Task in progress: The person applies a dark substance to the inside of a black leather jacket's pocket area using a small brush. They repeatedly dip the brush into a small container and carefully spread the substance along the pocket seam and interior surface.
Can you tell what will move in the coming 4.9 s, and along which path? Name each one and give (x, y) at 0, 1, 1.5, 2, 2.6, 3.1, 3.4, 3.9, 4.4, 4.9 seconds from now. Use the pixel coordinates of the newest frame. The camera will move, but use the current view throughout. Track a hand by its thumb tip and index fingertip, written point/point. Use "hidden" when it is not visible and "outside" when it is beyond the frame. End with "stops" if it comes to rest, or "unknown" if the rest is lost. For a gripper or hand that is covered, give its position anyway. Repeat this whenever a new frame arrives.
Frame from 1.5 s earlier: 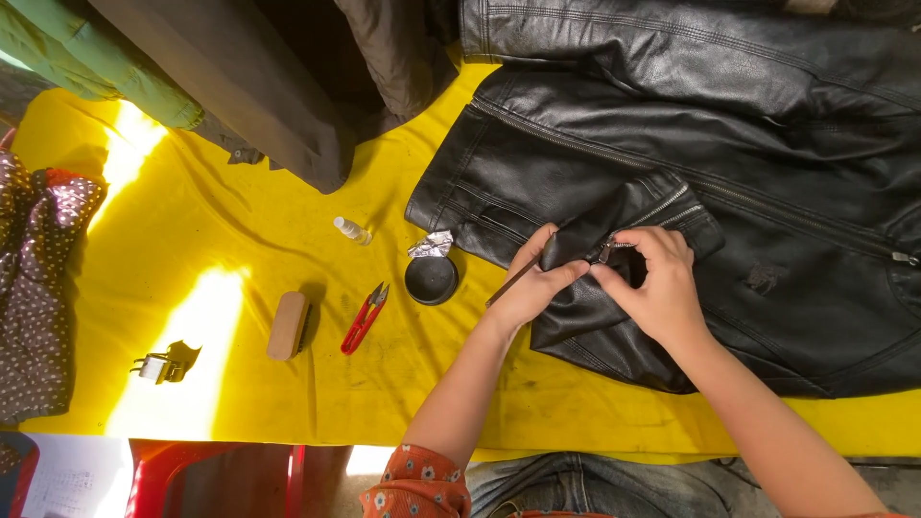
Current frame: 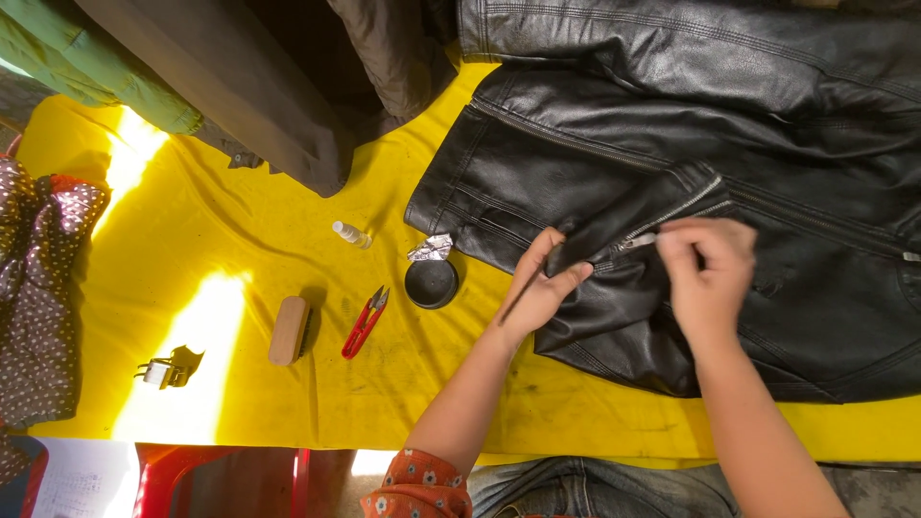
black leather jacket: (676, 211) (678, 207) (674, 207) (652, 208) (625, 209) stops
thin wooden brush with fuzzy gray tip: (532, 278) (515, 259) (463, 261) (532, 324) (527, 327) (492, 293) (524, 318) (499, 294) (483, 263) (483, 259)
left hand: (587, 268)/(573, 256) (570, 262)/(542, 255) (470, 240)/(494, 236) (565, 323)/(564, 297) (551, 309)/(554, 312) (511, 274)/(517, 262) (545, 302)/(546, 291) (512, 270)/(514, 270) (493, 246)/(499, 253) (485, 244)/(498, 242)
right hand: (661, 232)/(665, 246) (795, 254)/(752, 170) (725, 220)/(728, 170) (646, 250)/(658, 199) (583, 289)/(600, 222) (583, 283)/(600, 217) (574, 290)/(589, 220) (567, 291)/(566, 232) (581, 295)/(576, 245) (589, 295)/(584, 249)

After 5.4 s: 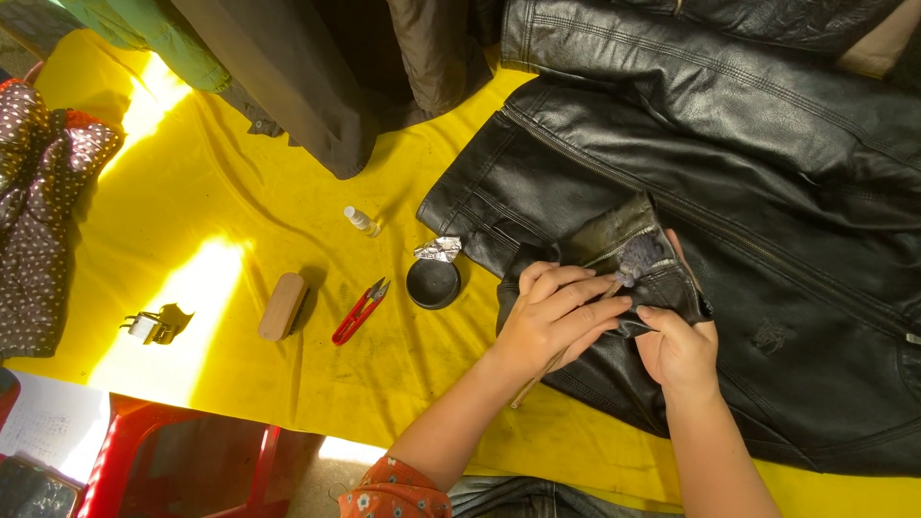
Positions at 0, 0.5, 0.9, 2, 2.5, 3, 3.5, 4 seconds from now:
thin wooden brush with fuzzy gray tip: (584, 322) (532, 286) (540, 294) (566, 309) (537, 273) (548, 280) (580, 306) (561, 317)
left hand: (620, 317)/(631, 301) (554, 265)/(578, 262) (565, 283)/(576, 252) (592, 295)/(603, 274) (553, 257)/(576, 247) (560, 267)/(586, 255) (599, 318)/(619, 294) (594, 308)/(617, 296)
right hand: (638, 309)/(665, 238) (620, 314)/(628, 255) (634, 307)/(661, 236) (621, 320)/(630, 262) (632, 319)/(634, 275) (644, 325)/(640, 274) (657, 314)/(655, 267) (668, 316)/(679, 256)

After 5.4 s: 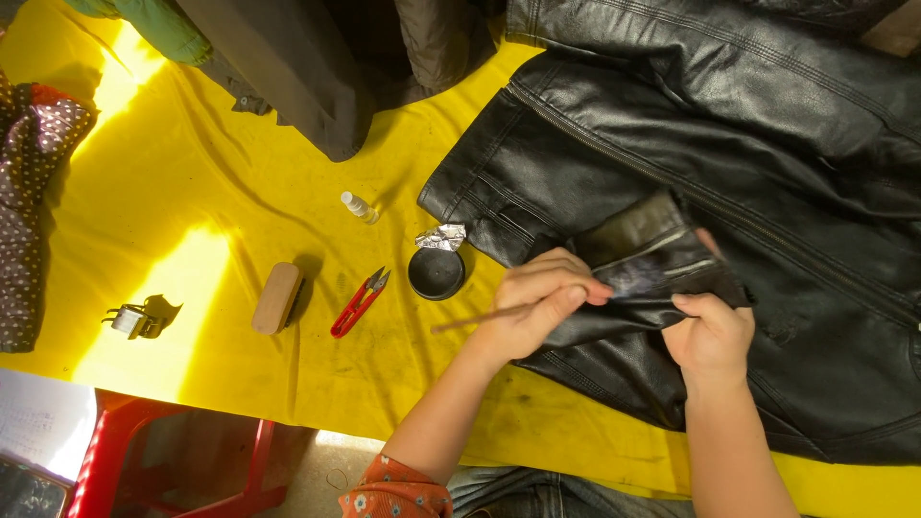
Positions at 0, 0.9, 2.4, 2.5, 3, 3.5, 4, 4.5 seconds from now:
thin wooden brush with fuzzy gray tip: (544, 304) (549, 306) (563, 296) (564, 295) (577, 310) (569, 310) (589, 317) (576, 299)
left hand: (584, 291)/(608, 290) (594, 293)/(613, 295) (602, 273)/(622, 301) (603, 274)/(619, 301) (620, 290)/(629, 309) (605, 293)/(627, 305) (630, 299)/(641, 290) (615, 276)/(621, 288)
right hand: (678, 297)/(693, 239) (675, 307)/(678, 249) (674, 309)/(687, 261) (679, 311)/(696, 258) (692, 291)/(718, 225) (677, 265)/(737, 223) (662, 266)/(721, 225) (661, 267)/(713, 228)

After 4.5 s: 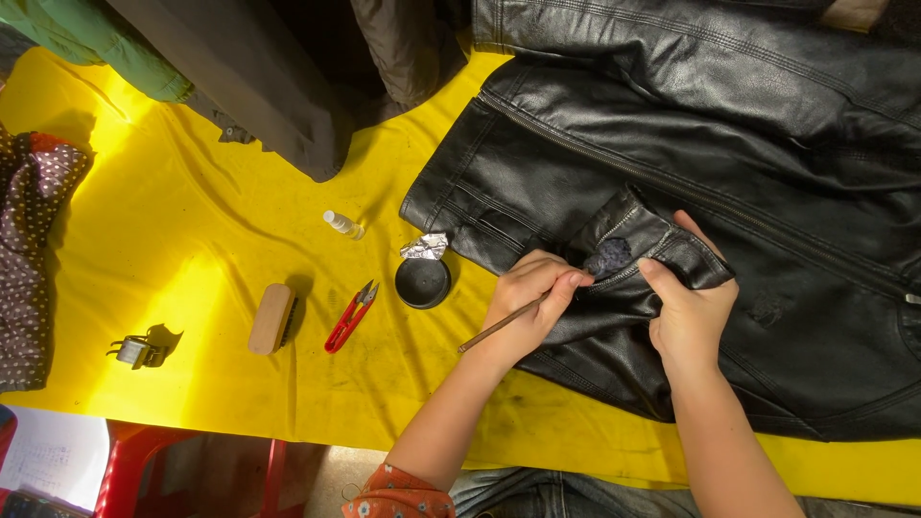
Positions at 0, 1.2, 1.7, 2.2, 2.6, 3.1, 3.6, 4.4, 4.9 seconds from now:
black leather jacket: (665, 222) (671, 224) (665, 222) (661, 227) (671, 223) (668, 222) (654, 230) (690, 229) (698, 237)
thin wooden brush with fuzzy gray tip: (544, 298) (536, 297) (519, 288) (543, 304) (521, 286) (542, 300) (471, 293) (519, 308) (560, 289)
left hand: (578, 272)/(586, 283) (577, 281)/(573, 298) (560, 279)/(565, 302) (576, 292)/(593, 293) (559, 274)/(573, 290) (570, 308)/(594, 285) (501, 270)/(519, 273) (541, 285)/(566, 290) (590, 261)/(611, 278)
right hand: (632, 260)/(679, 217) (634, 255)/(677, 230) (632, 260)/(681, 216) (631, 267)/(676, 223) (642, 271)/(707, 206) (631, 265)/(716, 203) (646, 251)/(681, 224) (640, 239)/(679, 233) (644, 246)/(679, 241)

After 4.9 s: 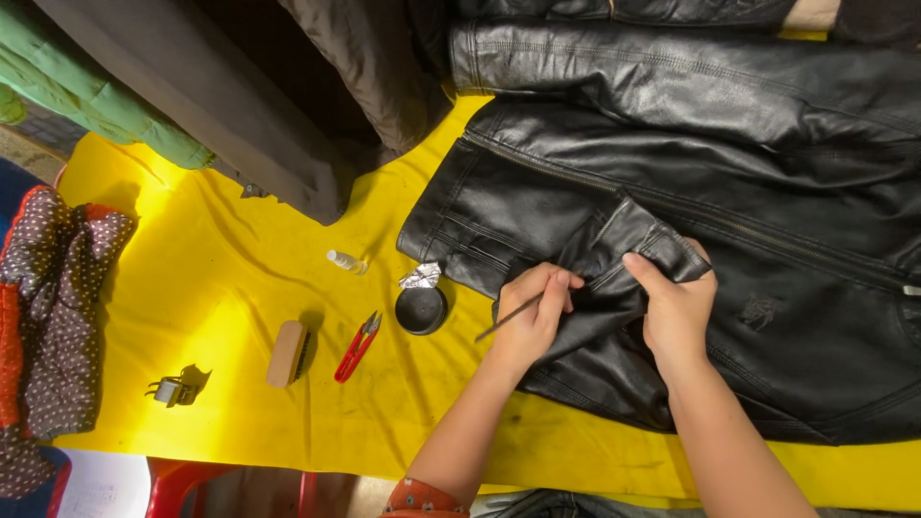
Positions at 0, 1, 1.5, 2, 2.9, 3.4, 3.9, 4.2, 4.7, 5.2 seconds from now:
black leather jacket: (668, 242) (648, 235) (633, 232) (627, 229) (635, 238) (635, 236) (660, 228) (652, 223) (641, 227) (662, 225)
thin wooden brush with fuzzy gray tip: (535, 299) (526, 287) (505, 297) (512, 301) (525, 322) (535, 312) (502, 309) (543, 313) (560, 304) (518, 259)
left hand: (559, 272)/(582, 286) (533, 274)/(565, 272) (529, 287)/(536, 306) (541, 293)/(557, 281) (557, 306)/(564, 316) (562, 299)/(584, 312) (545, 281)/(545, 317) (567, 305)/(595, 312) (581, 296)/(597, 307) (538, 255)/(550, 257)
right hand: (618, 254)/(651, 247) (597, 281)/(630, 268) (666, 254)/(651, 223) (634, 266)/(622, 233) (680, 261)/(660, 224) (666, 269)/(658, 229) (725, 245)/(702, 210) (685, 258)/(670, 214) (675, 248)/(657, 218) (713, 242)/(692, 208)

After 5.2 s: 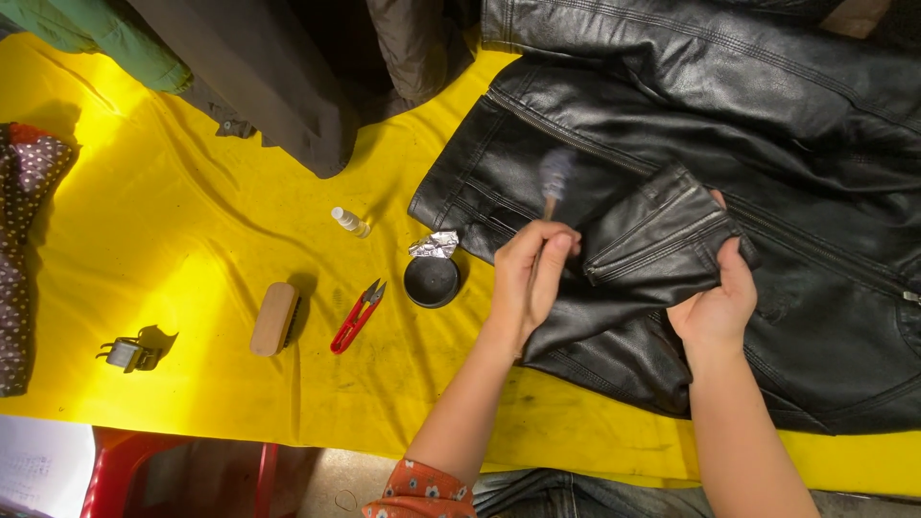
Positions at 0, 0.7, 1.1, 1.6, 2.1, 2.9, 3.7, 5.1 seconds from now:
black leather jacket: (682, 216) (666, 218) stops
thin wooden brush with fuzzy gray tip: (544, 237) (544, 263) (544, 263) (537, 255) (566, 273) (548, 272) (556, 288) (516, 255)
left hand: (568, 236)/(577, 238) (600, 258)/(578, 245) (601, 255)/(574, 249) (537, 243)/(585, 231) (575, 250)/(609, 257) (582, 245)/(587, 276) (594, 267)/(563, 291) (551, 233)/(553, 271)
right hand: (733, 237)/(713, 201) (676, 275)/(638, 232) (674, 269)/(640, 228) (736, 239)/(702, 203) (693, 255)/(674, 206) (678, 274)/(678, 212) (682, 260)/(685, 204) (620, 306)/(628, 255)

